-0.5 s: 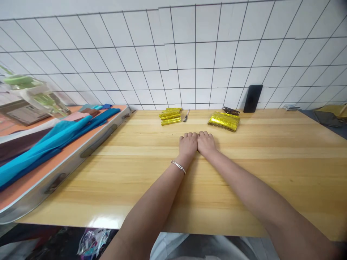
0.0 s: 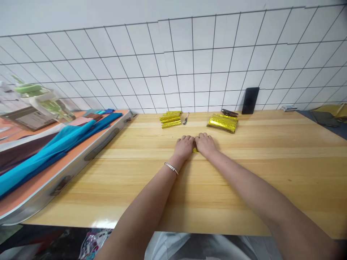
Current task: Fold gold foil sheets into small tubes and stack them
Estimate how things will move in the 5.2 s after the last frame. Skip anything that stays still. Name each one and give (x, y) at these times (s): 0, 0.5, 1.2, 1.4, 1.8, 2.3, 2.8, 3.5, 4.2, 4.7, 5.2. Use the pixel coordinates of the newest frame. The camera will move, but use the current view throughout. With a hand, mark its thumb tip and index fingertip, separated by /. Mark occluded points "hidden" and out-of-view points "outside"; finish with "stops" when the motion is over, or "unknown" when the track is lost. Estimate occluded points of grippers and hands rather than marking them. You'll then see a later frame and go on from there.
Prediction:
folded gold foil strip: (195, 150) (196, 149) (196, 150) (196, 151) (197, 152) (198, 154) (198, 135) (201, 139) (199, 134) (202, 138) (202, 137)
left hand: (193, 142)/(194, 142) (189, 144)/(193, 139) (191, 151)/(192, 145) (192, 152)/(188, 150) (192, 153)/(189, 153) (192, 156)/(190, 157) (195, 142)/(192, 144) (203, 147)/(202, 152) (201, 144)/(201, 151) (203, 147)/(203, 154) (204, 147)/(204, 151)
right hand: (198, 140)/(197, 141) (201, 141)/(198, 139) (203, 140)/(199, 138) (203, 139)/(201, 139) (203, 141)/(201, 141) (200, 140)/(200, 142) (211, 125)/(199, 130) (206, 122)/(199, 129) (197, 130)/(193, 131) (205, 122)/(199, 126) (207, 121)/(202, 124)

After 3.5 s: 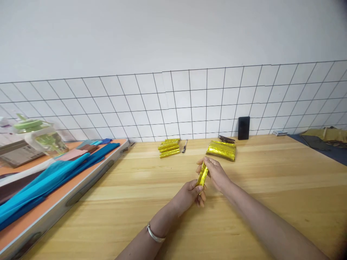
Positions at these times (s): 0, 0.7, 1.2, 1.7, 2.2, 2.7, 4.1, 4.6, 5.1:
folded gold foil strip: (202, 176) (200, 169) (204, 174) (204, 173) (197, 179) (198, 180) (184, 176) (200, 191) (181, 173)
left hand: (205, 185)/(205, 190) (203, 181)/(203, 188) (205, 184)/(205, 191) (206, 185)/(206, 189) (201, 181)/(204, 184) (202, 183)/(204, 188) (172, 166)/(173, 173) (190, 174)/(189, 181) (169, 164)/(170, 171)
right hand: (207, 158)/(199, 163) (199, 167)/(194, 166) (206, 158)/(200, 160) (207, 156)/(202, 158) (198, 167)/(193, 172) (201, 163)/(197, 170) (195, 182)/(198, 186) (190, 181)/(191, 189) (189, 177)/(189, 185)

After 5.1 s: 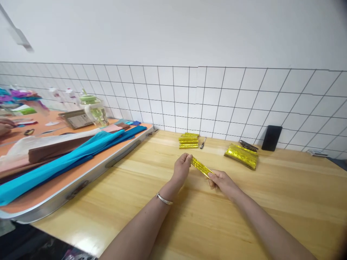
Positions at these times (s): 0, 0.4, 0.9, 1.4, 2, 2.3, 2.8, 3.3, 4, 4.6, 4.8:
folded gold foil strip: (201, 168) (200, 165) (199, 165) (199, 170) (202, 167) (208, 168) (215, 178) (217, 177) (220, 179) (221, 179) (223, 176)
left hand: (192, 156)/(191, 163) (190, 155)/(190, 161) (206, 166)/(211, 170) (189, 155)/(193, 156) (190, 157)/(191, 160) (198, 161)/(198, 165) (216, 181)/(213, 185) (218, 180)/(217, 186) (222, 182)/(219, 189) stops
right hand: (209, 173)/(207, 180) (211, 171)/(210, 177) (207, 173)/(207, 180) (206, 176)/(205, 183) (225, 164)/(218, 167) (218, 167)/(216, 171) (222, 170)/(222, 173) (222, 165)/(224, 172) (228, 163)/(226, 172) (227, 164)/(228, 172) (233, 161)/(232, 168)

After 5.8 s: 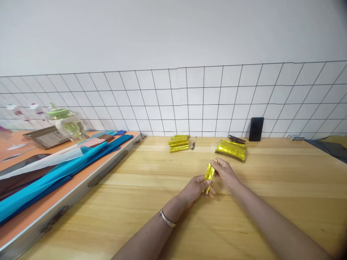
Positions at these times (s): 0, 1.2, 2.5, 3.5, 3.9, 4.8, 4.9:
folded gold foil strip: (209, 176) (210, 167) (213, 161) (216, 163) (218, 169) (226, 171) (225, 171)
left hand: (212, 180)/(213, 186) (208, 172)/(207, 181) (200, 157)/(203, 169) (208, 161)/(206, 169) (217, 170)/(214, 178) (227, 181)/(219, 190) (226, 180)/(219, 189)
right hand: (212, 162)/(213, 169) (215, 153)/(216, 160) (227, 158)/(228, 164) (227, 157)/(225, 162) (221, 163)/(222, 168) (229, 156)/(226, 167) (230, 155)/(226, 165)

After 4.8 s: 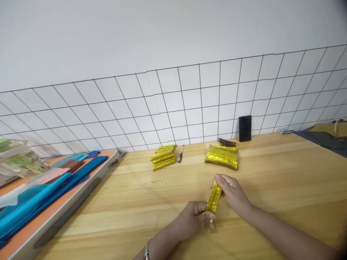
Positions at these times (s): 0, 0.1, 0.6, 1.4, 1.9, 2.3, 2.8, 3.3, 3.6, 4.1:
folded gold foil strip: (214, 198) (214, 198) (214, 196) (213, 193) (211, 190) (213, 193) (214, 197) (203, 203) (198, 200) (193, 182)
left hand: (216, 214)/(209, 225) (215, 213)/(209, 222) (215, 214)/(210, 224) (215, 212)/(209, 223) (214, 209)/(209, 219) (214, 211)/(206, 226) (214, 216)/(204, 230) (205, 201)/(207, 211) (200, 194)/(203, 204) (192, 184)/(197, 192)
right hand: (216, 177)/(215, 190) (217, 175)/(215, 187) (218, 173)/(215, 185) (216, 173)/(214, 181) (216, 173)/(214, 181) (216, 174)/(217, 184) (216, 174)/(217, 185) (207, 185)/(208, 194) (199, 188)/(201, 194) (195, 168)/(196, 174)

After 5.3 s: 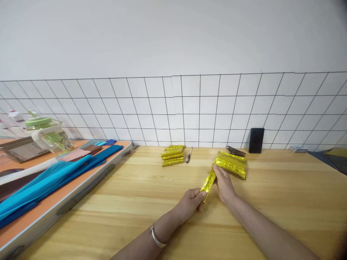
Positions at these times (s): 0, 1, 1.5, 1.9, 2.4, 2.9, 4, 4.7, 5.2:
folded gold foil strip: (208, 184) (201, 176) (203, 175) (200, 178) (197, 181) (197, 182) (200, 184) stops
left hand: (207, 192)/(205, 205) (200, 185)/(201, 195) (200, 185)/(200, 196) (197, 183)/(196, 188) (195, 182)/(193, 187) (195, 182)/(194, 187) (197, 187)/(199, 178) (197, 186)/(202, 179) (198, 187)/(202, 180)
right hand: (215, 167)/(212, 173) (203, 178)/(203, 187) (205, 177)/(204, 184) (201, 182)/(201, 189) (198, 186)/(203, 195) (199, 184)/(200, 188) (200, 182)/(198, 182) (203, 180)/(200, 181) (204, 180)/(200, 181)

